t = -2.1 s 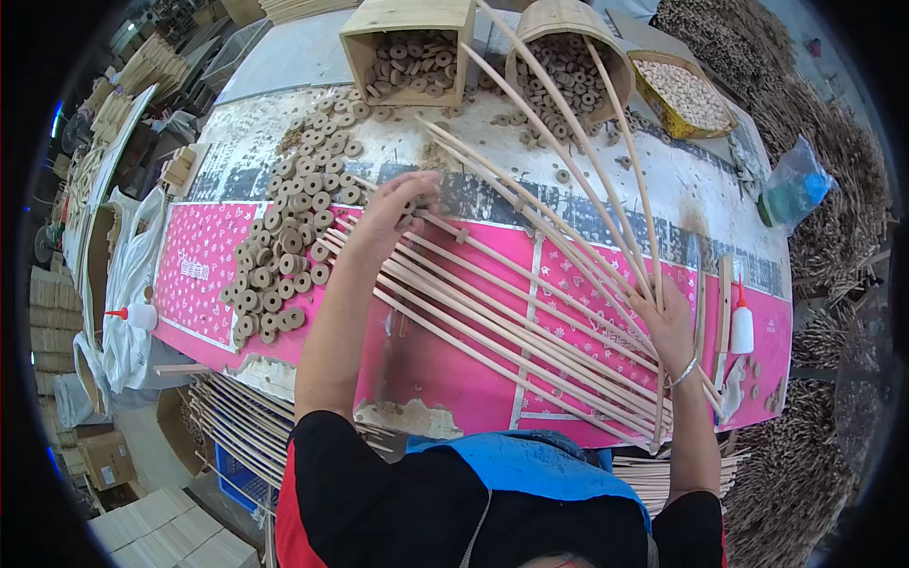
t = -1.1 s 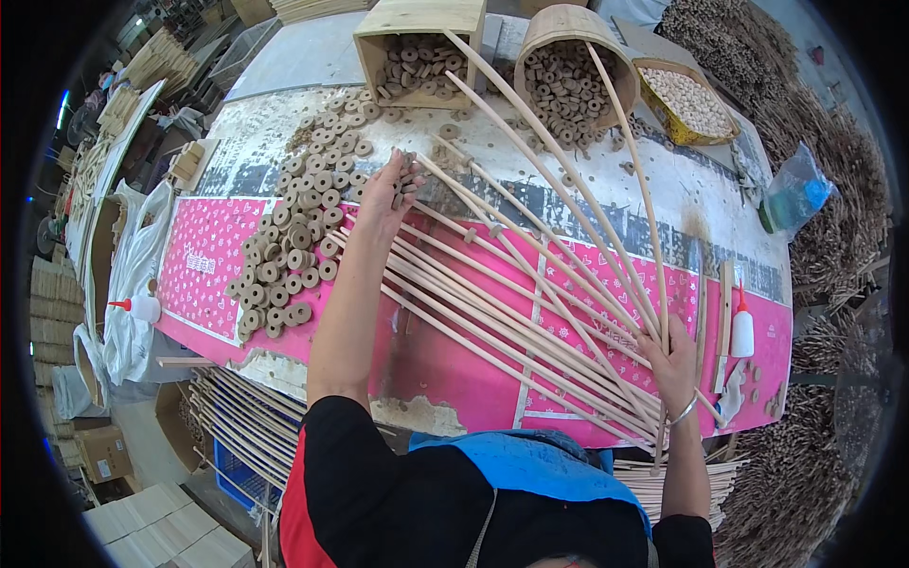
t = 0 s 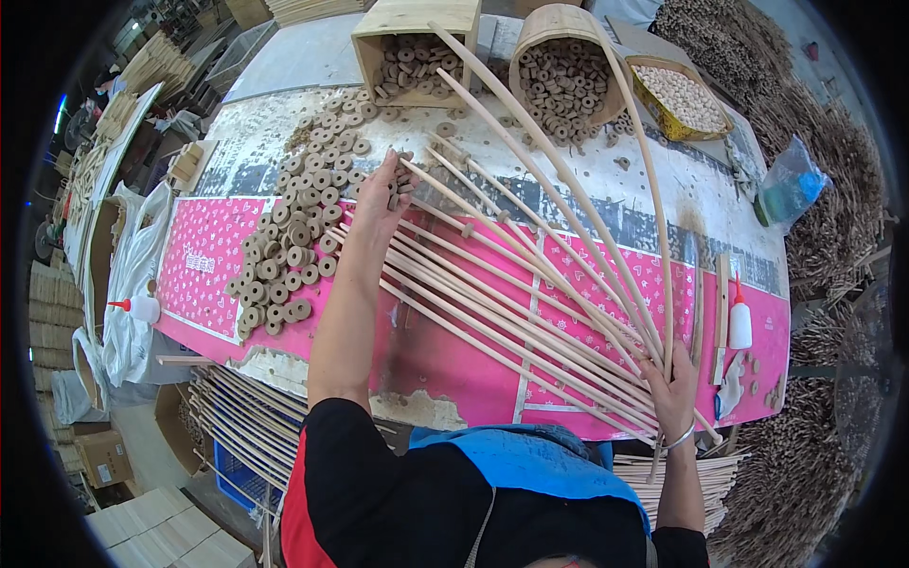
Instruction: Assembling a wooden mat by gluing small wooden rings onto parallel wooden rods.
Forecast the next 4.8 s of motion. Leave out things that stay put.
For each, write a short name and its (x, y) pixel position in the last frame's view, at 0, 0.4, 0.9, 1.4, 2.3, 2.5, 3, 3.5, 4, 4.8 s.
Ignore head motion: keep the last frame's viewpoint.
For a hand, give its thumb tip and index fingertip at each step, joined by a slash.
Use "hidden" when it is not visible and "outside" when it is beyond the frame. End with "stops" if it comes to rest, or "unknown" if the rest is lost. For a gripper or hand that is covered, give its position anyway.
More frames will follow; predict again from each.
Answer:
handful of small wooden rings: (399, 182) (464, 207) (402, 191) (391, 172) (398, 172) (401, 175) (473, 223) (388, 183) (387, 184) (397, 179)
bunch of wooden rods: (596, 224) (588, 206) (609, 209) (617, 234) (617, 233) (618, 235) (616, 201) (595, 222) (582, 248) (590, 241)
wooden rod with ball tip: (547, 270) (558, 234) (531, 314) stops
wooden rod with ball tip: hidden hidden hidden hidden (545, 269) (545, 270) (563, 207) (601, 207) stops
left hand: (389, 150)/(406, 159) (469, 164)/(483, 171) (392, 160)/(414, 161) (376, 148)/(405, 144) (385, 141)/(407, 139) (392, 142)/(412, 141) (479, 181)/(488, 189) (368, 158)/(394, 158) (390, 147)/(405, 169) (379, 136)/(418, 146)
right hand: (647, 361)/(654, 356) (627, 311)/(635, 306) (654, 308)/(654, 303) (645, 357)/(646, 351) (643, 359)/(643, 353) (640, 358)/(640, 351) (627, 292)/(633, 288) (646, 353)/(646, 347) (647, 365)/(650, 359) (635, 361)/(636, 355)

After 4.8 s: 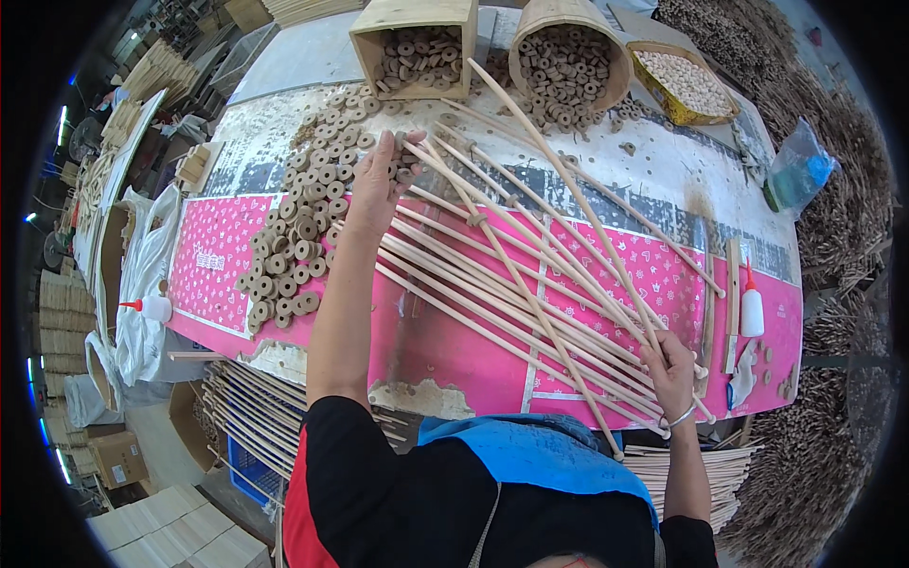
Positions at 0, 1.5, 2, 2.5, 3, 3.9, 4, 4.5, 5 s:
handful of small wooden rings: (401, 170) (391, 172) (393, 177) (401, 178) (420, 190) (465, 216) (416, 204) (403, 198) (439, 218)
bunch of wooden rods: (596, 227) (593, 259) (593, 259) (580, 257) (584, 254) (575, 241) (577, 243) (583, 252) (587, 249)
wooden rod with ball tip: (531, 300) (531, 300) (531, 300) (531, 300) (531, 300) (531, 300) (531, 300) (588, 264) (591, 276)
left hand: (381, 129)/(420, 137) (381, 153)/(387, 141) (388, 155)/(392, 142) (409, 159)/(409, 147) (436, 154)/(434, 144) (475, 180)/(483, 185) (426, 167)/(438, 167) (398, 173)/(406, 163) (439, 203)/(449, 183)
right hand: (645, 348)/(646, 343) (641, 366)/(637, 350) (641, 363)/(637, 348) (651, 355)/(649, 339) (649, 358)/(646, 343) (604, 295)/(609, 271) (584, 316)/(601, 273) (602, 301)/(614, 255) (601, 298)/(607, 260)

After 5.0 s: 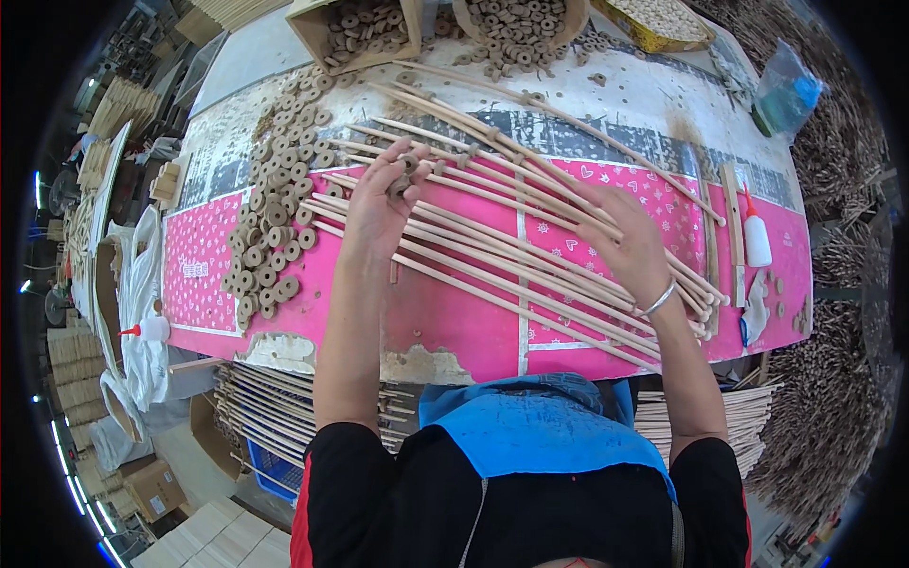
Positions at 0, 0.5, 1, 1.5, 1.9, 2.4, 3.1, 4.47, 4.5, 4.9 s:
handful of small wooden rings: (402, 177) (382, 217) (374, 279) (403, 334) (427, 377) (390, 352) hidden (377, 360) stops
bunch of wooden rods: (561, 182) (576, 200) stops
left hand: (399, 161)/(408, 140) (371, 193)/(386, 180) (360, 256)/(372, 237) (467, 357)/(465, 339) (425, 424)/(415, 413) (379, 299)/(384, 297) (433, 310)/(436, 312) (411, 390)/(408, 379) (410, 392)/(408, 383) (408, 404)/(410, 395)
right hand: (588, 235)/(587, 193) (644, 395)/(628, 396) (705, 563)/(698, 558) (485, 320)/(437, 330) (417, 342)/(406, 363) (377, 335)/(381, 342) (376, 351)/(376, 351) (366, 346)/(370, 349) stops

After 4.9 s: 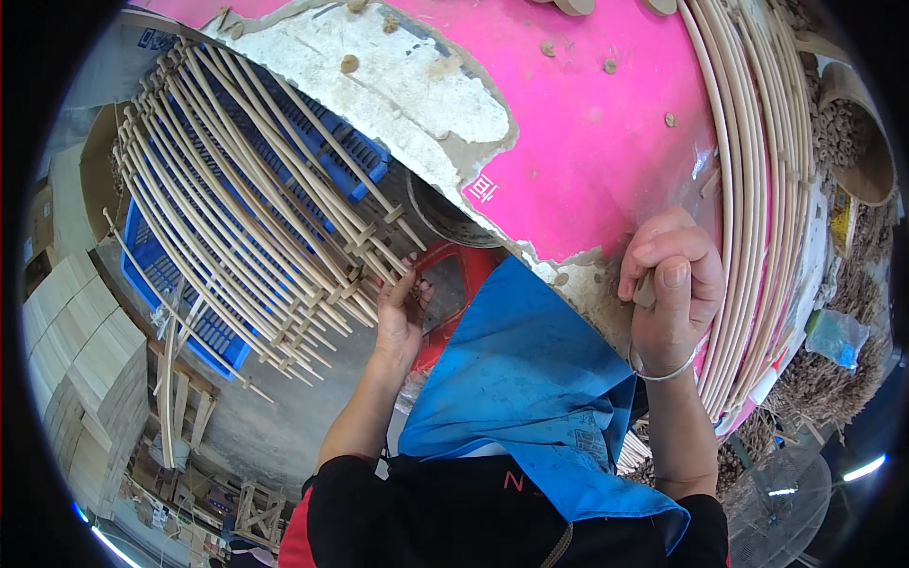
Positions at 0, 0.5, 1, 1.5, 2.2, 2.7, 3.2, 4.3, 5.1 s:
handful of small wooden rings: (643, 290) (644, 288) (639, 286) (642, 283) hidden hidden hidden (712, 275) (703, 9)
bunch of wooden rods: (756, 213) (756, 213) (756, 213) (756, 213) (756, 213) (756, 213) (756, 213) (692, 271) (795, 266)
left hand: (409, 270)/(412, 255) (410, 272)/(412, 257) (413, 271)/(416, 256) (469, 247)/(463, 243) (474, 173)/(469, 171) (436, 178)/(433, 178) (478, 265)/(475, 243) (742, 261)/(728, 237) outside
right hand: (669, 260)/(636, 255) (670, 267)/(636, 259) (672, 270)/(635, 258) (667, 251)/(634, 246) (609, 269)/(596, 264) (596, 282)/(586, 275) (616, 262)/(590, 246) (702, 354)/(715, 341) (730, 394)/(729, 390)

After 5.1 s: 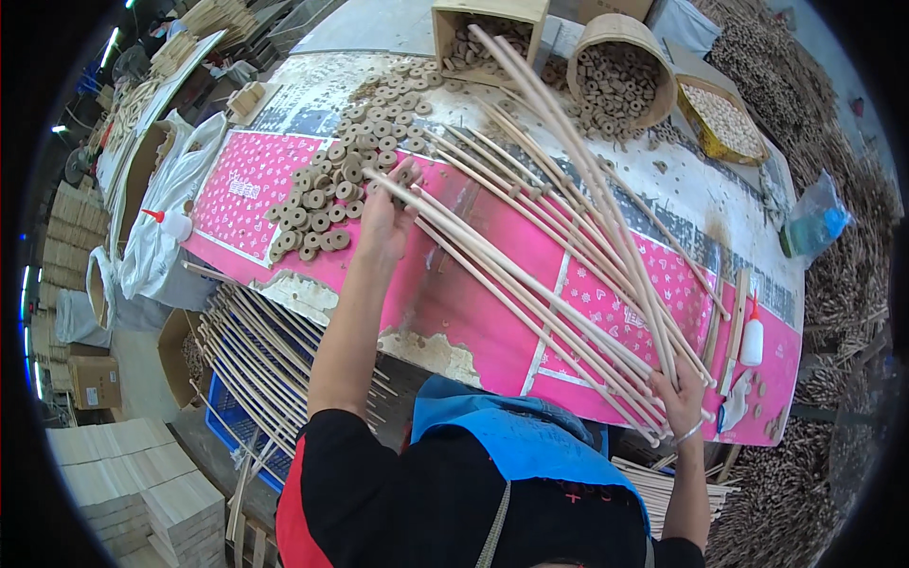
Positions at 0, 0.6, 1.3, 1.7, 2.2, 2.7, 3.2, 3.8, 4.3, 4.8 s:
handful of small wooden rings: (402, 182) (419, 173) (432, 165) (463, 177) (449, 168) (436, 160) (429, 156) (522, 196) (435, 161) (439, 162)
bunch of wooden rods: (618, 234) (645, 232) (650, 227) (652, 222) (660, 184) (599, 231) (614, 237) (635, 213) (589, 268) (588, 274)
left hand: (391, 171)/(409, 161) (415, 146)/(431, 142) (424, 144)/(440, 141) (457, 147)/(471, 145) (554, 168)/(559, 169) (433, 136)/(443, 136) (420, 132)/(442, 129) (523, 171)/(532, 175) (421, 140)/(443, 140) (433, 136)/(453, 147)
right hand: (656, 374)/(657, 372) (667, 386)/(668, 385) (664, 385)/(665, 382) (663, 375)/(664, 374) (669, 287)/(670, 288) (661, 362)/(658, 357) (665, 372)/(665, 368) (666, 317)/(668, 309) (655, 388)/(654, 372) (654, 386)/(652, 372)

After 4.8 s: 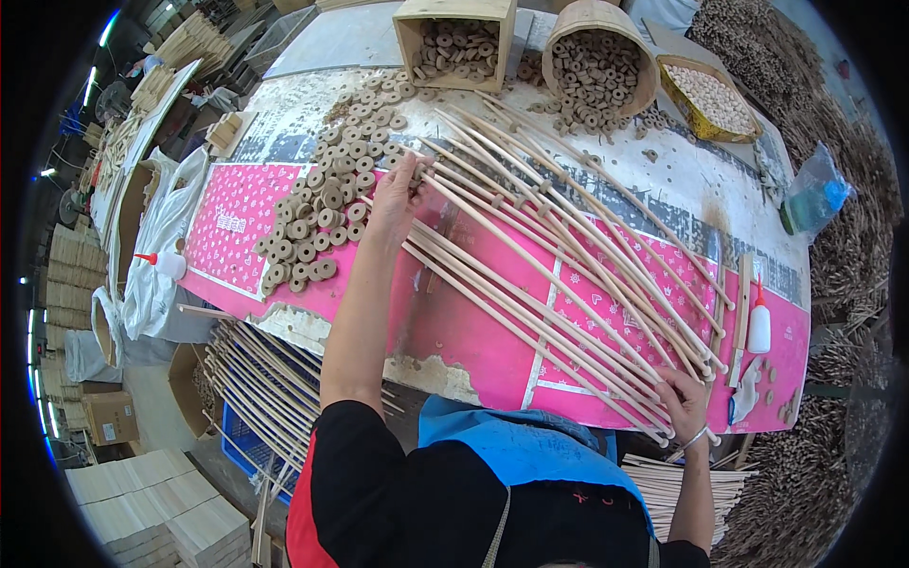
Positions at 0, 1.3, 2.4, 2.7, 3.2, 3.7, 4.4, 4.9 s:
handful of small wooden rings: (418, 177) (373, 237) (397, 182) (403, 178) hidden hidden hidden hidden
bunch of wooden rods: (537, 310) (519, 289) (546, 262) (550, 262) (592, 210) (721, 183) (555, 329) (568, 340)
left hand: (408, 153)/(431, 161) (360, 224)/(373, 213) (382, 171)/(394, 160) (391, 167)/(398, 155) (548, 191)/(528, 166) (542, 168)/(544, 168) (373, 150)/(372, 128) (587, 127)/(581, 106)
right hand: (659, 387)/(656, 373) (588, 371)/(601, 359) (639, 366)/(647, 350) (642, 363)/(651, 347) (639, 325)/(648, 309) (731, 234)/(742, 229) (579, 378)/(594, 367) (595, 424)/(606, 409)

